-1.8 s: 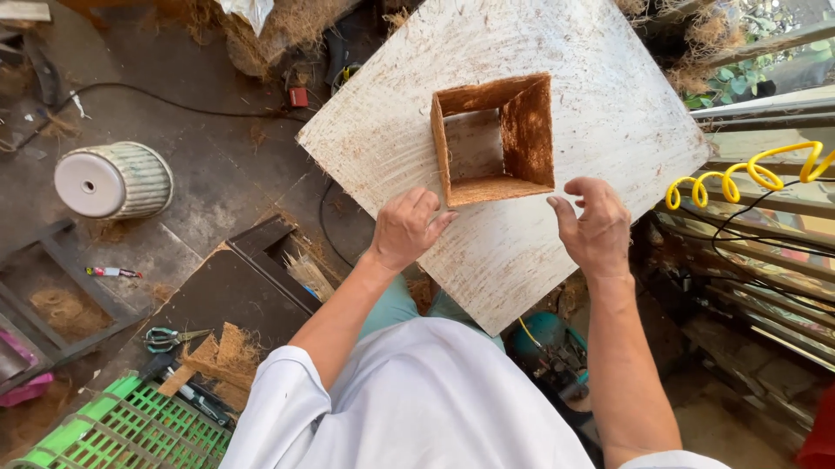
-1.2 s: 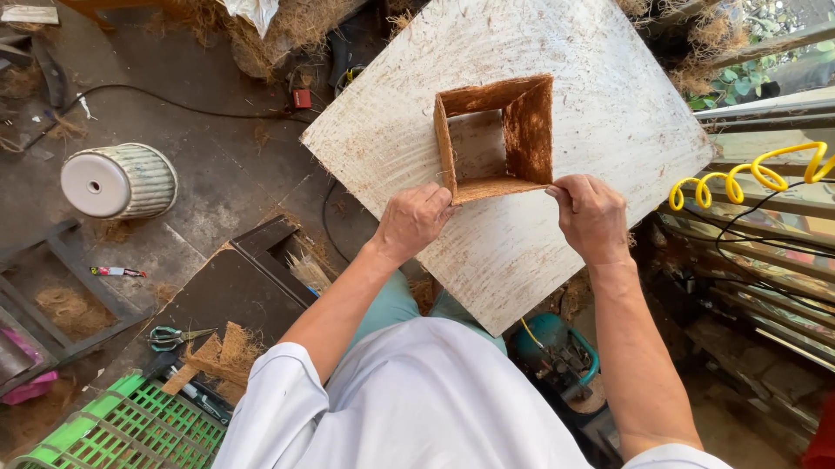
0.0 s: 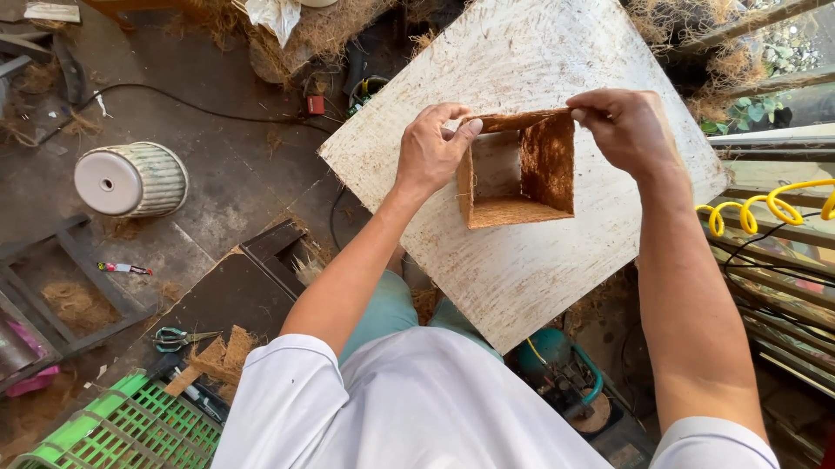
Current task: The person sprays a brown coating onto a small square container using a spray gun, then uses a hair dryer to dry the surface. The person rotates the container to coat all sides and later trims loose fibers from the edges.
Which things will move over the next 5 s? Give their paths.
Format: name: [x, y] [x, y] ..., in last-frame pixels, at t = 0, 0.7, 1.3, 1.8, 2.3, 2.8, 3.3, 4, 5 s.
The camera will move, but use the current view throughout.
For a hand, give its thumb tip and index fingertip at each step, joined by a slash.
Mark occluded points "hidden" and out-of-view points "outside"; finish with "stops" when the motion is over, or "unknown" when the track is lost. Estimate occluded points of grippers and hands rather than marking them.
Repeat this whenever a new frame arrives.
square brown coconut-fiber pot: [517, 167] [521, 211] [516, 265] [513, 275] [516, 266] [510, 274] [518, 261] [520, 253] [523, 251]
left hand: [476, 122]/[465, 110] [491, 209]/[483, 184] [489, 335]/[490, 307] [483, 266]/[481, 239] [479, 255]/[485, 232] [532, 207]/[553, 205] [545, 202]/[550, 205] [547, 194]/[543, 191] [540, 199]/[539, 202]
right hand: [576, 112]/[568, 101] [575, 189]/[586, 201] [565, 307]/[570, 299] [564, 321]/[568, 312] [560, 303]/[563, 300] [557, 303]/[559, 301] [567, 297]/[567, 293] [561, 231]/[557, 230] [565, 197]/[557, 199]

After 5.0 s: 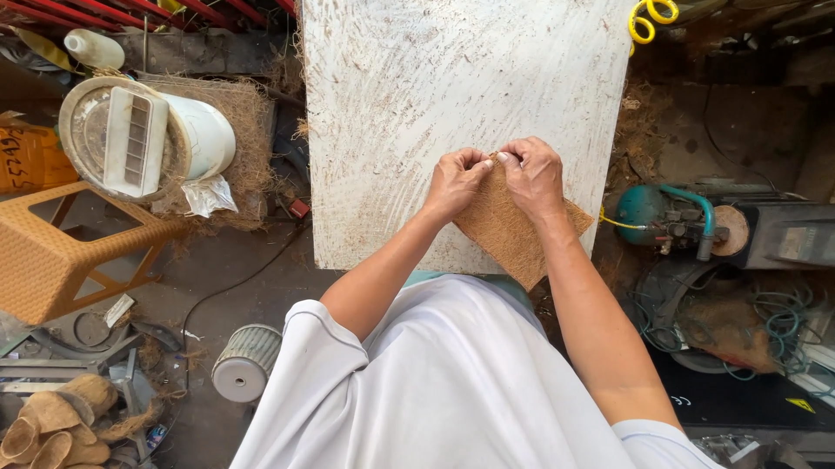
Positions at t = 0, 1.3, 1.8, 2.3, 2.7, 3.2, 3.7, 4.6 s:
left hand: [490, 165]/[492, 166] [506, 176]/[502, 174] [508, 175]/[504, 175] [507, 177]/[502, 178] [512, 190]/[497, 173] [503, 187]/[495, 176] [507, 190]/[503, 183] [502, 184]/[495, 179]
right hand: [505, 149]/[500, 155] [518, 171]/[517, 166] [516, 165]/[513, 163] [534, 173]/[529, 165] [530, 182]/[530, 174] [526, 184]/[529, 175] [524, 178]/[525, 178] [539, 171]/[533, 172]

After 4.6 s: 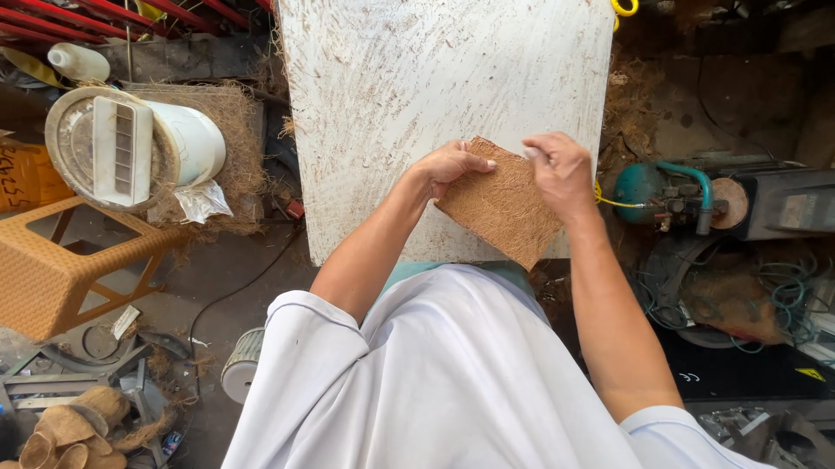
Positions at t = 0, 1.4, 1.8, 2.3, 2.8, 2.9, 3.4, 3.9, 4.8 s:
square brown coconut-fiber pot: [500, 203] [500, 207] [498, 206] [502, 209] [505, 206] [506, 207] [501, 207] [498, 209] [515, 197]
left hand: [492, 167]/[485, 162] [490, 174]/[488, 168] [485, 173]/[483, 166] [484, 173]/[477, 168] [487, 174]/[482, 166] [487, 174]/[482, 165] [488, 175]/[484, 167] [486, 175]/[485, 167] [445, 219]/[453, 200]
right hand: [529, 150]/[522, 152] [549, 172]/[547, 179] [541, 167]/[537, 174] [556, 186]/[556, 188] [580, 197]/[581, 195] [576, 197]/[577, 198] [559, 188]/[560, 189] [540, 175]/[539, 183] [564, 215]/[588, 193]

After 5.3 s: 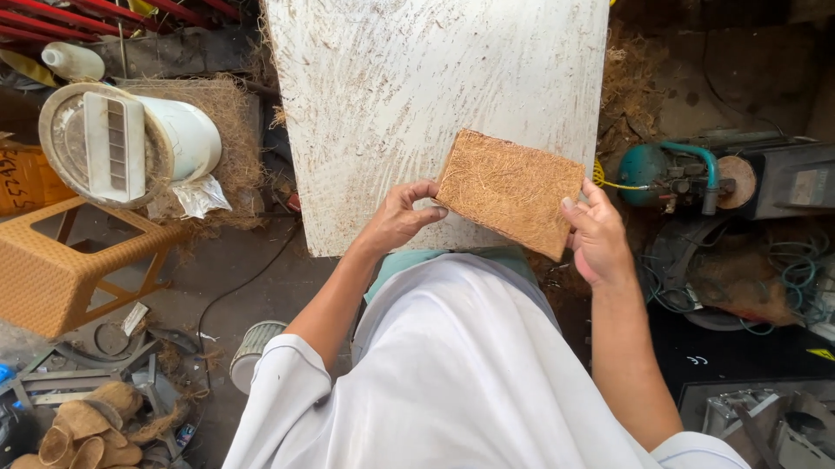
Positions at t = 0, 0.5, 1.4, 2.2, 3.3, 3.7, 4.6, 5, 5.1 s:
square brown coconut-fiber pot: [510, 193] [501, 203] [487, 185] [483, 170] [482, 170] [474, 174] stops
left hand: [452, 219]/[453, 204] [456, 209]/[455, 202] [445, 157]/[445, 150] [451, 148]/[448, 140] [450, 151]/[448, 143] [453, 156]/[452, 147] [455, 154]/[454, 142] stops
right hand: [566, 199]/[583, 174] [571, 157]/[565, 151] [552, 145]/[548, 132] [463, 123]/[461, 125] [433, 126]/[431, 131] [465, 128]/[460, 131] [459, 124]/[455, 122] [450, 124]/[446, 123] [448, 125]/[444, 125]

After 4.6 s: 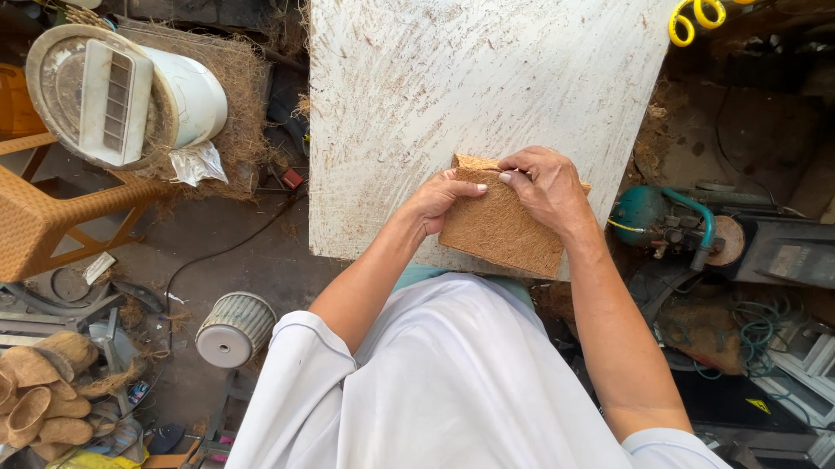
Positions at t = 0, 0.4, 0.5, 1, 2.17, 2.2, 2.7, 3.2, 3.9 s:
right hand: [503, 168]/[498, 164] [494, 166]/[490, 164] [492, 167]/[487, 165] [482, 168]/[480, 170] [521, 178]/[516, 172] [514, 177]/[508, 170] [520, 181]/[516, 177] [528, 190]/[525, 190] [580, 197]/[577, 190]

